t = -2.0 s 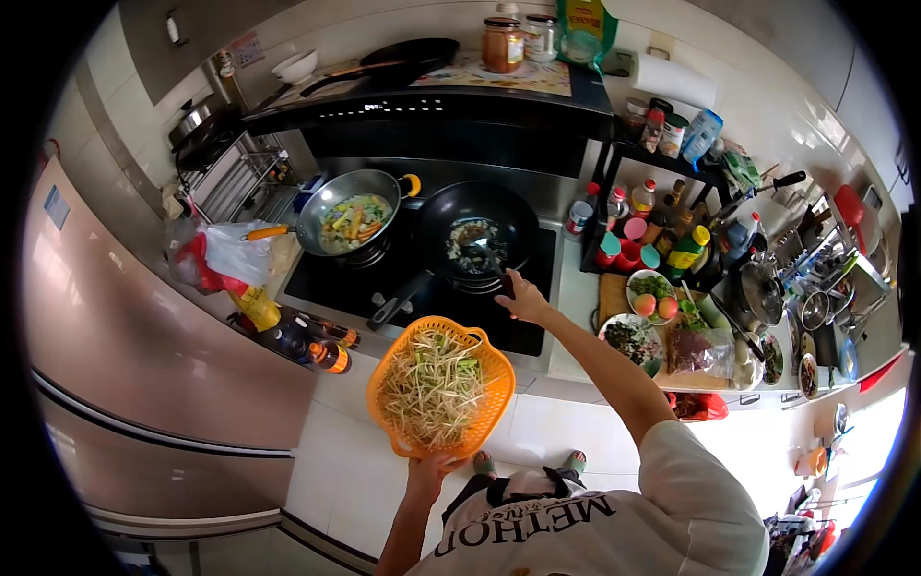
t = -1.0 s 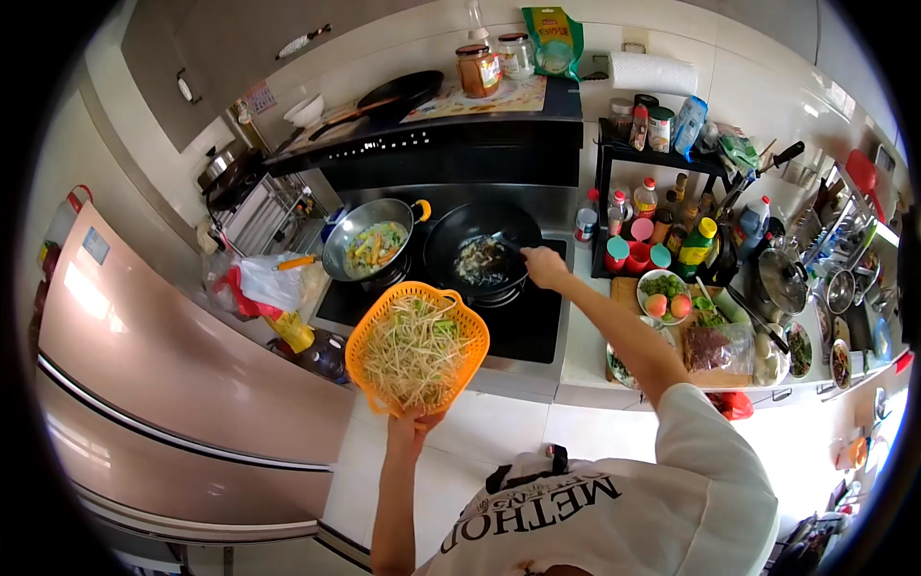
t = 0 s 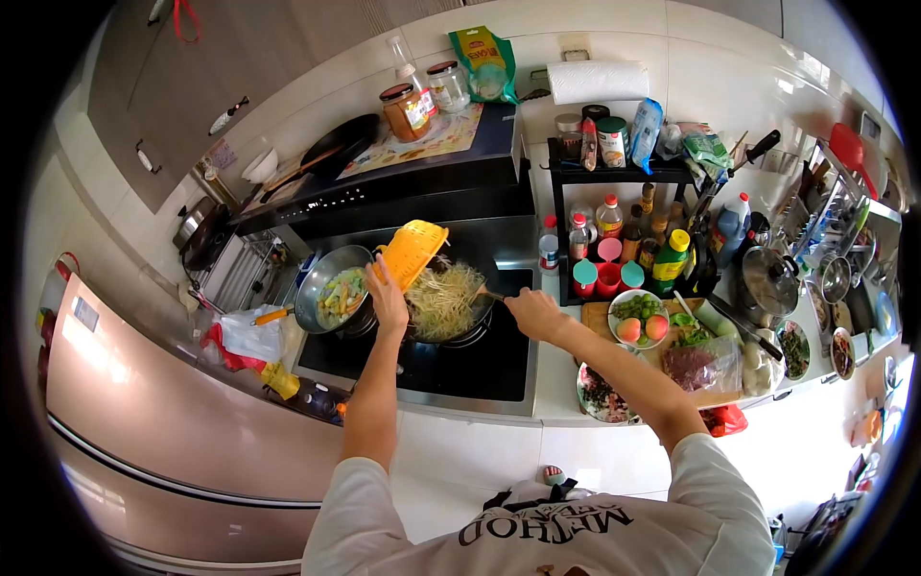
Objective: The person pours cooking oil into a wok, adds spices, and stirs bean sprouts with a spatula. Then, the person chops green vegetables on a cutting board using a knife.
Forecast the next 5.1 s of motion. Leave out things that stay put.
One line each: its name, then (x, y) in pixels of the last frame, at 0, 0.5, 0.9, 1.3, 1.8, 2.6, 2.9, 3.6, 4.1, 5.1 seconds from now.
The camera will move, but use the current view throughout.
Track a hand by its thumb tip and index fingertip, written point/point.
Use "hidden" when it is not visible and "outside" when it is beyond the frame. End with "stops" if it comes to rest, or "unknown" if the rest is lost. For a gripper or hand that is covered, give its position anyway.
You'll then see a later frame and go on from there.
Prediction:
orange plastic colander: (410, 253) (425, 268) (401, 265) (380, 265) (384, 281) (352, 281) (370, 278) (291, 354) (280, 364) (286, 352)
metal spatula with dark handle: (491, 295) (482, 278) (457, 282) (433, 289) (418, 295) (433, 312) (425, 299) (428, 317) (423, 311) (438, 274)
left hand: (391, 290)/(378, 255) (387, 294)/(389, 256) (375, 291)/(384, 259) (363, 287)/(363, 258) (359, 295)/(366, 266) (344, 322)/(330, 303) (363, 310)/(353, 281) (316, 393)/(311, 380) (293, 389)/(297, 385) (379, 364)/(394, 361)
right hand: (521, 314)/(517, 311) (511, 297)/(504, 292) (480, 294)/(475, 287) (454, 302)/(454, 299) (440, 306)/(442, 302) (462, 331)/(457, 315) (458, 315)/(450, 301) (459, 324)/(453, 314) (446, 322)/(441, 308) (450, 285)/(461, 281)

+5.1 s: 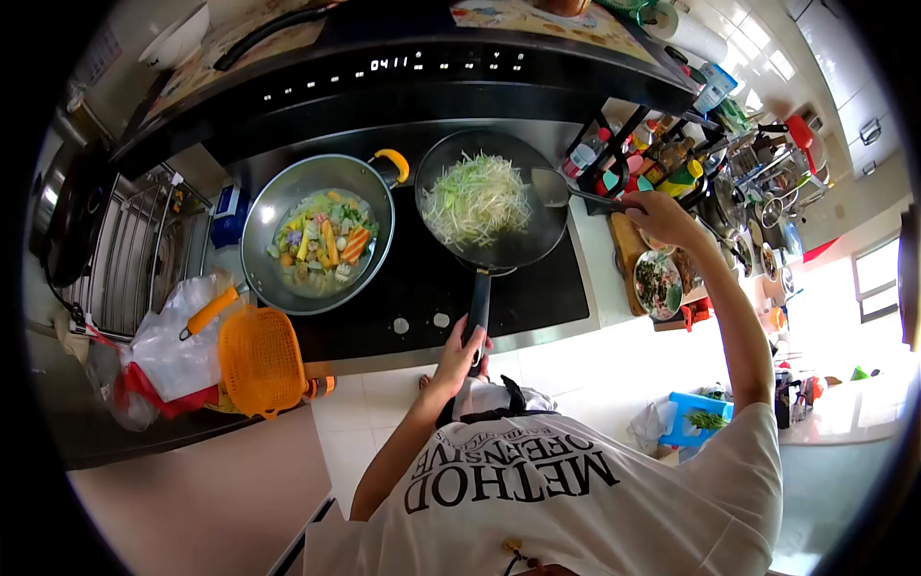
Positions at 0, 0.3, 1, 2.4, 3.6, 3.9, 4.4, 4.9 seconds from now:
metal spatula with dark handle: (583, 194) (552, 179) (571, 180) (574, 214) (547, 157) (513, 178) (590, 215) (557, 231)
pile of bean sprouts: (476, 200) (478, 204) (478, 220) (487, 199) (480, 224) (483, 227) (501, 223) (485, 197)
right hand: (628, 212)/(625, 206) (583, 183)/(590, 193) (603, 190)/(603, 183) (621, 230)/(616, 223) (582, 157)/(585, 154) (543, 176)/(530, 169) (662, 237)/(643, 215) (598, 255)/(584, 240)

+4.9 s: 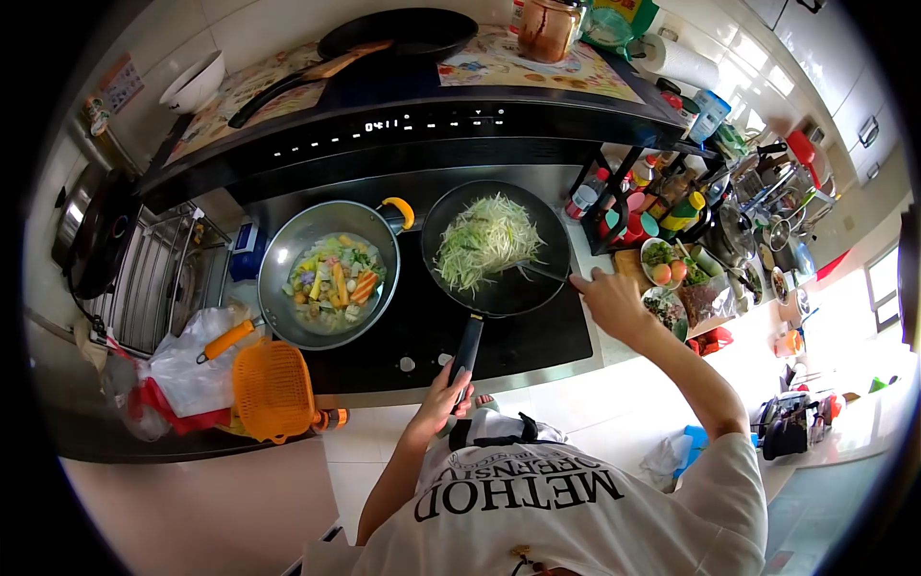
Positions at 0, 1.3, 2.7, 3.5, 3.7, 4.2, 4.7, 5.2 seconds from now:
metal spatula with dark handle: (550, 275) (567, 210) (572, 260) (540, 256) (574, 286) (541, 273) stops
pile of bean sprouts: (488, 242) (494, 246) (498, 266) (489, 243) (503, 244) stops
clear zip bag of red meat: (707, 300) (707, 300) (707, 300) (707, 300) (707, 300) (707, 300) (713, 293) (749, 289)
left hand: (470, 374)/(469, 370) (473, 373)/(471, 370) (463, 370)/(459, 355) (463, 368)/(455, 353) (473, 363)/(452, 349) (667, 351)/(672, 340) (709, 342)/(713, 334) (754, 265)/(757, 260)
right hand: (589, 297)/(576, 282) (605, 233)/(599, 221) (642, 272)/(616, 263) (590, 299)/(574, 276) (626, 323)/(609, 296) (705, 288)/(707, 277) (734, 290)/(731, 293) (765, 281)/(763, 277)

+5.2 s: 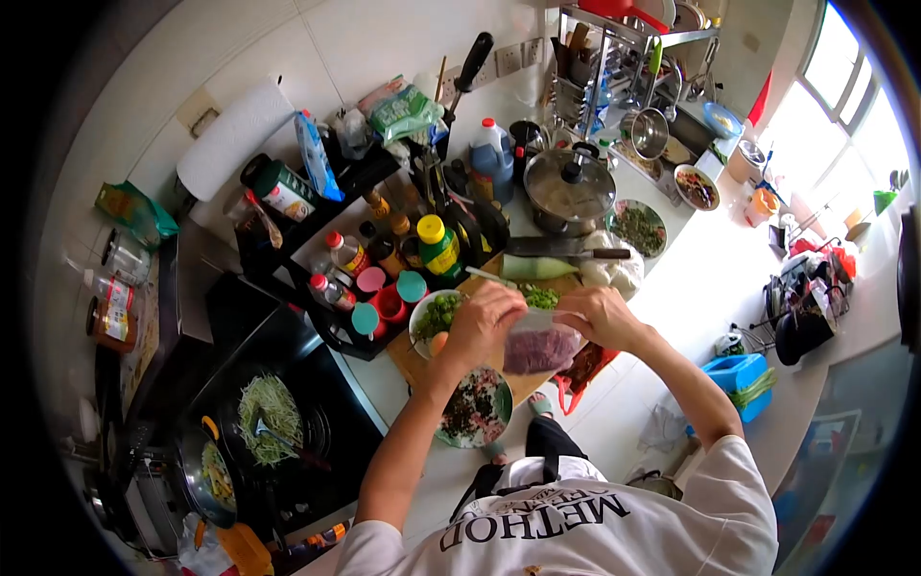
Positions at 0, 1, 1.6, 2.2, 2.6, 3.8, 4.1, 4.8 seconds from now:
clear zip bag of red meat: (543, 340) (396, 49) (363, 113) stops
cleaver with dark red handle: (558, 248) (558, 248) (558, 248) (558, 245) (563, 243) (561, 342) (564, 338) (282, 416)
heap of chopped green vegetables: (538, 297) (538, 297) (538, 297) (538, 297) (548, 307) (556, 321) (560, 308) (255, 397)
left hand: (520, 310)/(521, 299) (508, 351)/(491, 330) (516, 365)/(502, 345) (519, 300)/(511, 290) (535, 289)/(525, 282) (575, 322)/(566, 298) (573, 311)/(568, 296) (251, 393)/(239, 386)
right hand: (562, 321)/(559, 312) (437, 5)/(417, 19) (547, 235)/(544, 232) (580, 251)/(573, 238) (585, 244)/(583, 238) (563, 364)/(561, 373) (568, 361)/(568, 371) (290, 425)/(300, 430)

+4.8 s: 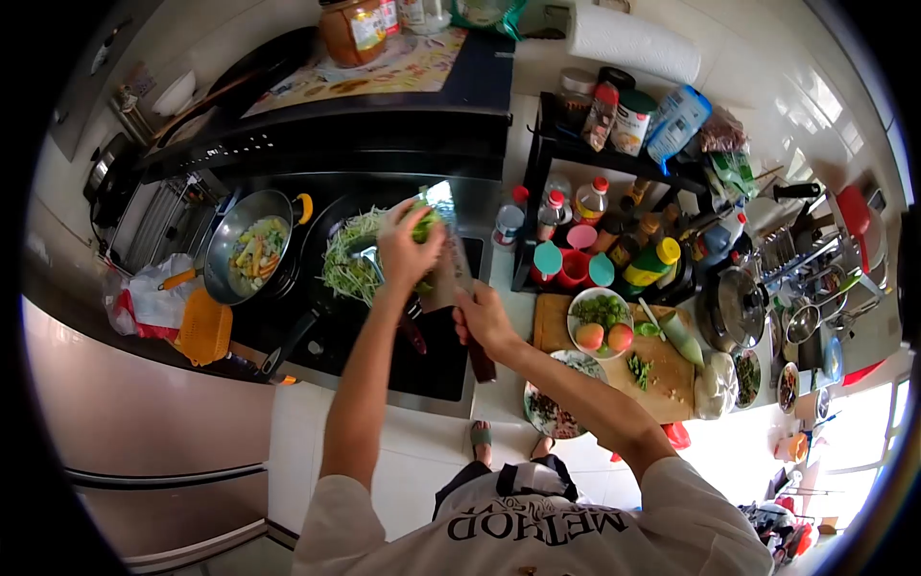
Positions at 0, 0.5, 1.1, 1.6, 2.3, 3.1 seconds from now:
cleaver with dark red handle: (450, 274) (424, 250) (571, 299) (723, 401) (709, 371) (715, 381)
heap of chopped green vegetables: (423, 230) (374, 249) (374, 263) stops
left hand: (436, 225)/(427, 208) (396, 241)/(388, 234) (391, 258)/(381, 246) (643, 392)/(652, 365) (642, 373)/(645, 347) (637, 379)/(641, 359)
right hand: (456, 289)/(458, 301) (433, 273)/(434, 279) (527, 318)/(529, 329) (692, 454)/(699, 433) (677, 421)/(682, 399) (685, 422)/(686, 415)

